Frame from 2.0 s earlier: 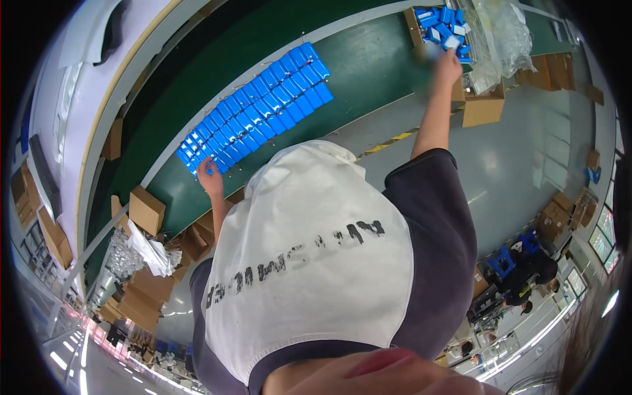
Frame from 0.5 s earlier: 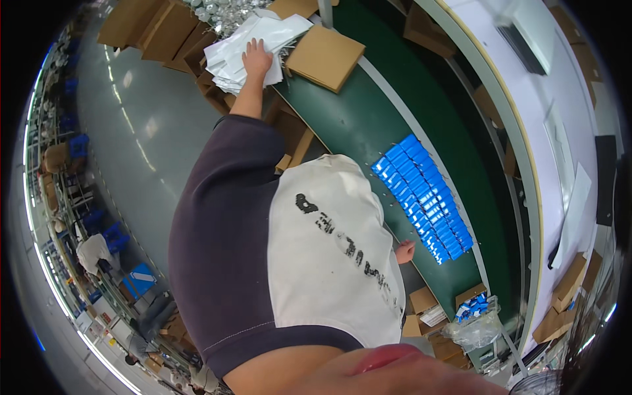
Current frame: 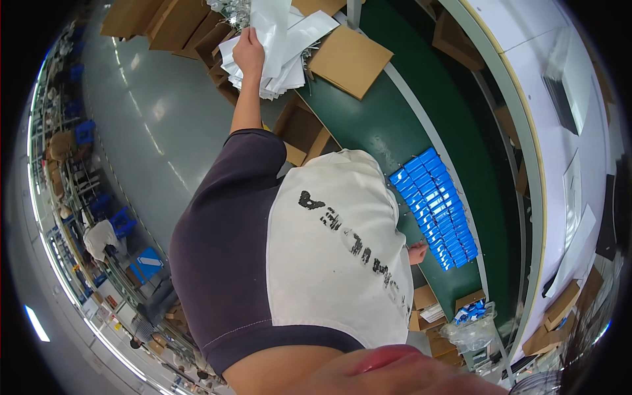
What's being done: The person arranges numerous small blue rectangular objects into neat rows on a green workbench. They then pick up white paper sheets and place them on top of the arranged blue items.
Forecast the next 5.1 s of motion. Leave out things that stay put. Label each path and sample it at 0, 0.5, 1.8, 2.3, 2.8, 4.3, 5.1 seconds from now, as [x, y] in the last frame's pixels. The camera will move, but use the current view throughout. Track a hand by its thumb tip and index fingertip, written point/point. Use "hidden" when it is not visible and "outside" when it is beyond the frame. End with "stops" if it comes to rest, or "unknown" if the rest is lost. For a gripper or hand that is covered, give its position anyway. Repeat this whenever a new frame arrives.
glossy white label backing sheet: [271, 26] [327, 42] [504, 214] [451, 156] [453, 186] [398, 144] [381, 117]
small white adhesive label: hidden hidden hidden hidden hidden [425, 178] [417, 151]
left hand: [251, 30]/[252, 29] [372, 58]/[376, 55] [452, 215]/[479, 226] [436, 175]/[456, 164] [437, 174]/[453, 159] [385, 139]/[393, 141] [396, 157]/[415, 155]
right hand: [428, 244]/[419, 241] [422, 224]/[413, 220] [479, 226]/[485, 215] [430, 162]/[457, 159] [446, 185]/[449, 181] [430, 179]/[428, 179] [419, 151]/[422, 152]

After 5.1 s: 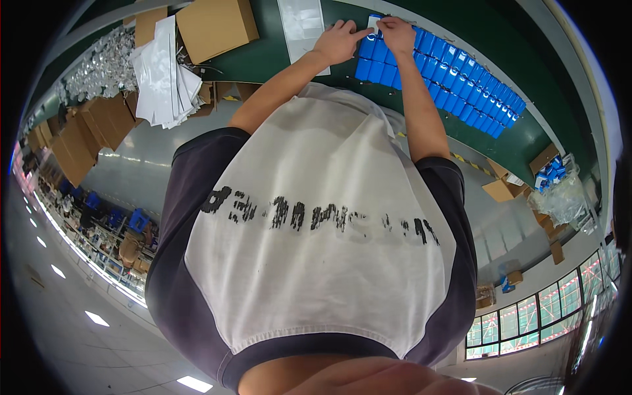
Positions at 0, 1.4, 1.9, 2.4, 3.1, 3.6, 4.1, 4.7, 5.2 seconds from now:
blue rectangular battery pack: [373, 27] [379, 24] [364, 20] [311, 94] [250, 117] [249, 91] [260, 135] stops
small white adhesive label: [373, 25] [377, 25] [362, 23] [309, 98] [243, 129] [253, 140] [262, 150] [260, 156] [264, 152]
left hand: [354, 47]/[372, 31] [335, 46]/[339, 35] [342, 13]/[356, 7] [323, 77]/[344, 63] [231, 80]/[257, 61] [238, 70]/[269, 55] [244, 101]/[300, 97] [249, 98]/[299, 92] [253, 104]/[303, 94]
right hand: [378, 22]/[383, 20] [379, 29]/[392, 25] [365, 26]/[372, 26] [324, 91]/[330, 90] [295, 123]/[298, 112] [307, 188]/[288, 205] [294, 121]/[296, 111] [289, 136]/[292, 128] [295, 126]/[301, 119]

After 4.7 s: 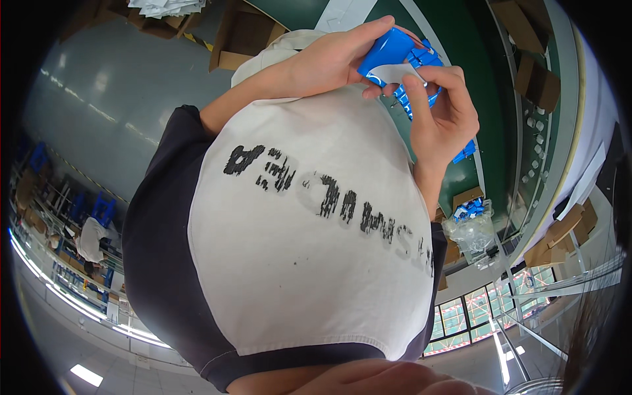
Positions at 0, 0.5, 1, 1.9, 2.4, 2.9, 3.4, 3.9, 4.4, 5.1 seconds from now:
glossy white label backing sheet: [345, 12] [345, 12] [345, 12] [345, 12] [356, 3] [338, 12] [334, 11] [329, 17] [340, 26] [319, 23]
blue rectangular battery pack: [389, 55] [391, 59] [392, 61] [377, 89] [411, 37] [391, 28] [408, 30] stops
small white adhesive label: [394, 74] [397, 74] [388, 73] [374, 94] [410, 39] [410, 35] stops
small white adhesive label: hidden hidden hidden hidden hidden hidden hidden hidden [327, 44] [393, 51]
left hand: [385, 20]/[418, 52] [393, 28]/[424, 57] [394, 82]/[419, 61] [385, 119]/[380, 100] [348, 31]/[343, 3] [316, 33]/[310, 7] [312, 24]/[299, 12] [294, 44]/[283, 36] [309, 49]/[313, 42] [354, 56]/[370, 50]
right hand: [402, 77]/[415, 74] [401, 73]/[415, 72] [391, 74]/[408, 69] [378, 83]/[380, 62] [417, 35]/[423, 32] [371, 32]/[380, 20] [319, 32]/[333, 25] [308, 46]/[314, 29] [322, 49]/[323, 38] [392, 49]/[393, 47]

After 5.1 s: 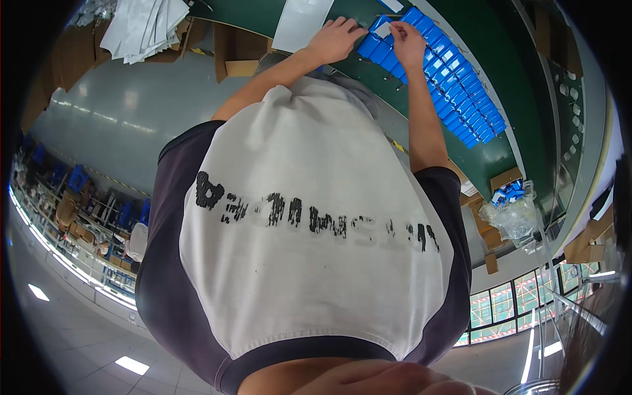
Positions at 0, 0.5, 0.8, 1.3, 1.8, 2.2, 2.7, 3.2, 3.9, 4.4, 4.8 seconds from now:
glossy white label backing sheet: [303, 20] [303, 20] [310, 6] [317, 15] [305, 11] [324, 17] [316, 6] [329, 8] [303, 13] [297, 19] [297, 19]
small white adhesive label: hidden hidden hidden hidden [315, 34] [315, 43] [318, 29] [342, 21] [379, 47] [369, 49] [367, 34]
left hand: [350, 42]/[365, 33] [355, 39]/[377, 31] [310, 32]/[302, 11] [299, 34]/[304, 34] [302, 13]/[307, 12] [311, 21]/[323, 18] [303, 9]/[314, 8] [326, 12]/[331, 14] [326, 26]/[332, 20] [344, 54]/[366, 48] [349, 54]/[366, 44]
right hand: [390, 27]/[392, 24] [383, 20]/[400, 9] [393, 16]/[396, 11] [329, 31]/[330, 31] [329, 31]/[334, 25] [320, 42]/[328, 39] [325, 40]/[335, 33] [333, 36]/[353, 23] [386, 42]/[388, 40] [370, 39]/[372, 37] [398, 46]/[414, 32]

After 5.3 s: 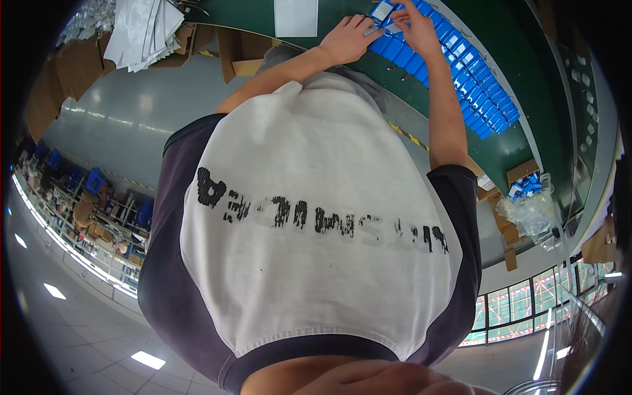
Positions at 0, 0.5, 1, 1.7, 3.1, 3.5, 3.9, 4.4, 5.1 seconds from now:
glossy white label backing sheet: [296, 16] [296, 16] [302, 1] [312, 32] [363, 58] [378, 34] [311, 16] [361, 10] [361, 10]
small white adhesive label: hidden hidden hidden hidden hidden [419, 29] [425, 34] [403, 10] [421, 17]
left hand: [364, 43]/[384, 31] [365, 40]/[390, 31] [306, 19]/[280, 3] [317, 77]/[315, 74] [395, 31]/[409, 35] [388, 6]/[394, 13] outside [373, 19]/[388, 9] [384, 15]/[398, 8]
right hand: [395, 21]/[395, 2] [394, 12]/[393, 2] [356, 34]/[363, 25] [361, 60]/[363, 58] [419, 46]/[426, 28] [410, 53]/[425, 32] [438, 30]/[440, 31] [408, 4]/[410, 2] [427, 13]/[428, 6]

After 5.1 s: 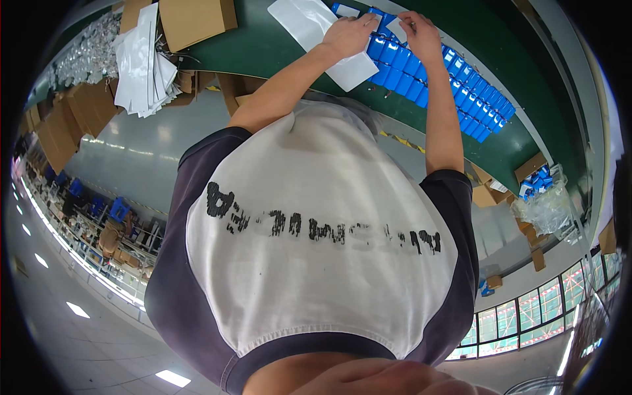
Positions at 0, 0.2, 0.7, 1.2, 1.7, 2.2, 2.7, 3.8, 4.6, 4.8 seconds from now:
glossy white label backing sheet: [321, 41] [321, 41] [321, 41] [321, 41] [321, 41] [321, 41] [321, 41] [349, 56] [292, 74] [265, 85]
small white adhesive label: [397, 29] [392, 29] [404, 24] [395, 33] [406, 28] [403, 28] [404, 41] [409, 40] hidden hidden
left hand: [363, 33]/[375, 24] [366, 38]/[383, 28] [370, 36]/[382, 28] [369, 43]/[398, 37] [377, 41]/[394, 34] [372, 42]/[390, 35] [375, 45]/[388, 37] [379, 47]/[403, 40] [318, 9]/[344, 13] outside/[343, 13]
right hand: [401, 23]/[401, 16] [394, 23]/[391, 16] [413, 21]/[412, 4] [401, 30]/[392, 13] [419, 30]/[422, 18] [410, 37]/[413, 31] [407, 39]/[410, 38] [421, 32]/[430, 27] [355, 48]/[357, 43] [346, 42]/[358, 36]

